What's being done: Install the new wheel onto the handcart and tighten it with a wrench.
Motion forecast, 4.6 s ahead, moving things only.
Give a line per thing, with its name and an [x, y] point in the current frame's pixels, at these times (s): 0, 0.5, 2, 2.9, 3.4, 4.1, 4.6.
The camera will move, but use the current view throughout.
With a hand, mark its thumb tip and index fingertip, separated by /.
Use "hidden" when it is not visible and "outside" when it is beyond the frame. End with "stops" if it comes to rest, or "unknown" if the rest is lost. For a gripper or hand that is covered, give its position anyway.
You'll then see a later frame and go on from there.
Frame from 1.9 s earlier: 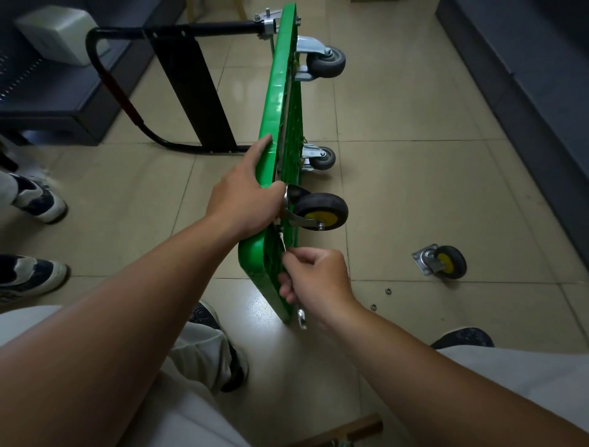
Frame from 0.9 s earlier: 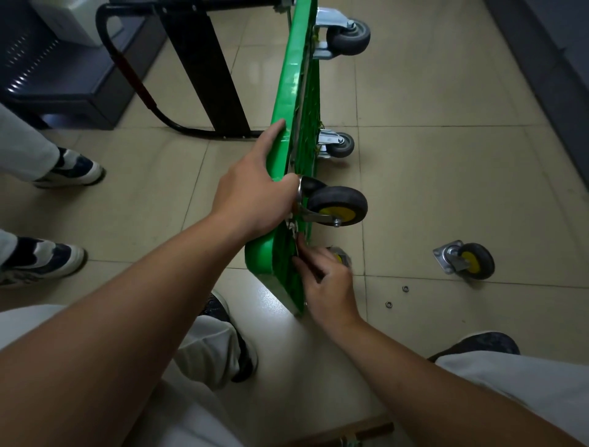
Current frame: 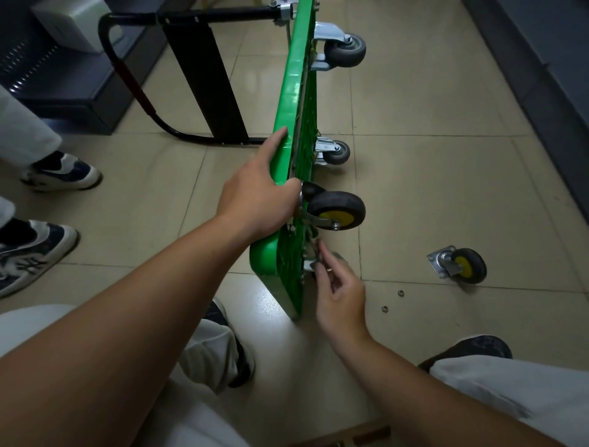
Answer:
silver open-end wrench: [322, 265] [300, 263] [300, 268] [323, 265] [304, 262] [298, 276] [316, 277]
right hand: [319, 268]/[319, 240] [300, 265]/[299, 238] [298, 257]/[298, 239] [321, 263]/[317, 249] [304, 263]/[300, 256] [296, 252]/[294, 258] [311, 276]/[309, 271]

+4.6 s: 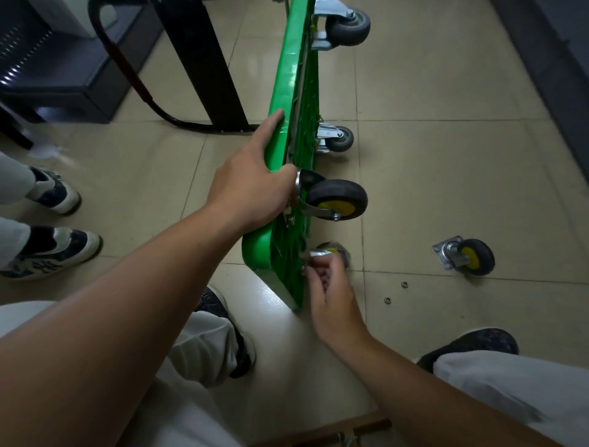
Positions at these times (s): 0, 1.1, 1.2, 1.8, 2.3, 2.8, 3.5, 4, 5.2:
silver open-end wrench: [315, 271] [300, 272] [300, 266] [306, 242] [299, 242] [301, 265] [304, 239] [298, 245] [302, 235]
right hand: [309, 269]/[307, 265] [290, 239]/[296, 251] [289, 228]/[291, 240] [300, 239]/[301, 237] [294, 237]/[290, 240] [291, 221]/[290, 243] [303, 237]/[299, 241] [293, 241]/[286, 255] [302, 238]/[294, 236]

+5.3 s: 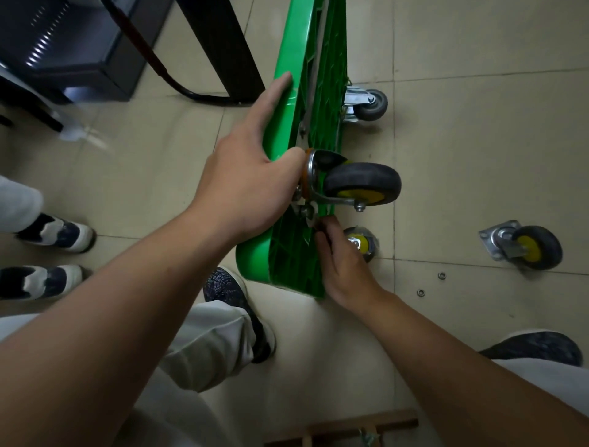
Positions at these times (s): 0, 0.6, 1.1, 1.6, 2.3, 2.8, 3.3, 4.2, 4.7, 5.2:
silver open-end wrench: [318, 229] [318, 273] [335, 242] [311, 227] [320, 273] [317, 224] [313, 231] [318, 223] [312, 229] [321, 276]
right hand: [317, 232]/[307, 229] [308, 230]/[302, 249] [333, 245]/[331, 256] [309, 230]/[304, 237] [309, 242]/[303, 278] [316, 223]/[313, 237] [307, 227]/[298, 246] [319, 222]/[316, 238] [310, 229]/[306, 252] [311, 221]/[304, 265]

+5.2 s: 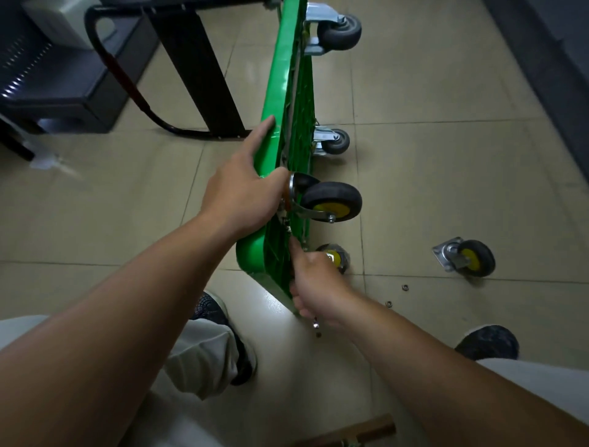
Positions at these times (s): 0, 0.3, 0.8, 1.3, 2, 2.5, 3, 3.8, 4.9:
silver open-end wrench: [302, 278] [307, 248] [294, 236] [297, 263] [293, 269] [294, 250] [340, 269] [361, 323] [361, 322]
right hand: [293, 232]/[287, 270] [309, 248]/[310, 264] [292, 235]/[292, 249] [286, 233]/[277, 268] [286, 231]/[274, 270] [292, 237]/[289, 264] [337, 276]/[343, 281] [369, 318]/[367, 320] [377, 307]/[390, 306]

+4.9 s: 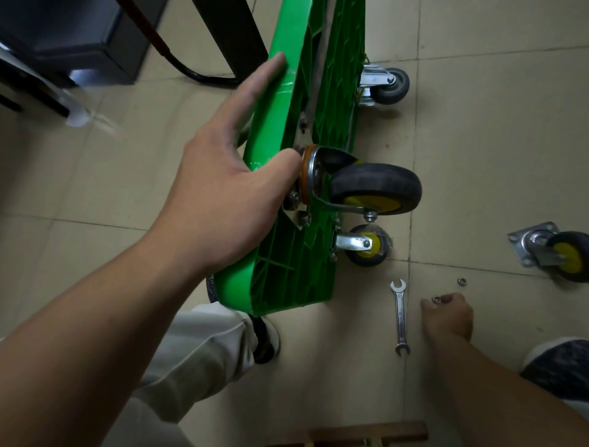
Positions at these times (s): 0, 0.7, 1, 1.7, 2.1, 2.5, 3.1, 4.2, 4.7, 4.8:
green platform handcart: [313, 103] [310, 98] [299, 87] [287, 112] [289, 117] [288, 113] [286, 99] [283, 103] stops
small metal nut: [436, 300] [436, 225] [435, 151] hidden hidden hidden [286, 156] [281, 167] [283, 171] [285, 170]
left hand: [290, 155]/[283, 41] [288, 154]/[283, 42] [286, 163]/[270, 35] [255, 214]/[238, 97] [264, 213]/[247, 100] [271, 195]/[226, 80] [268, 129]/[262, 146] [286, 180]/[261, 141] [294, 189]/[262, 133] [291, 187]/[262, 134]
right hand: [422, 302]/[438, 303] [422, 260]/[428, 260] [445, 154]/[432, 156] unknown

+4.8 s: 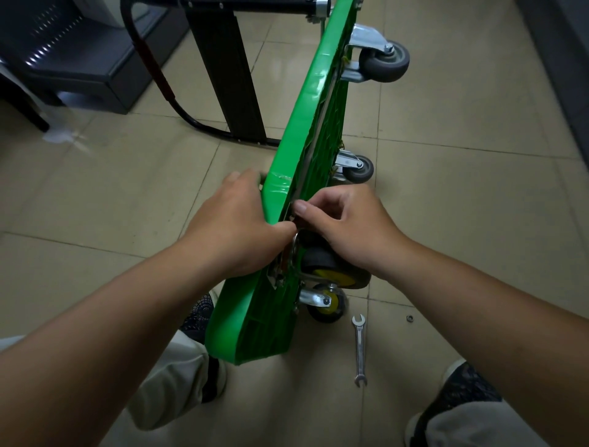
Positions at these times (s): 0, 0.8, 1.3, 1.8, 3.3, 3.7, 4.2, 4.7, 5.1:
left hand: [299, 220]/[277, 181] [299, 215]/[277, 183] [295, 215]/[276, 179] [298, 215]/[279, 184] [291, 211]/[285, 188] [292, 209]/[284, 186] [290, 212]/[284, 186] [281, 221]/[275, 186] [243, 196]/[245, 158]
right hand: [297, 204]/[299, 214] [295, 209]/[299, 209] [309, 199]/[301, 210] [298, 204]/[295, 216] [294, 207]/[299, 204] [291, 210]/[295, 207] [291, 218]/[295, 201] [337, 197]/[331, 209] [362, 328]/[376, 325]

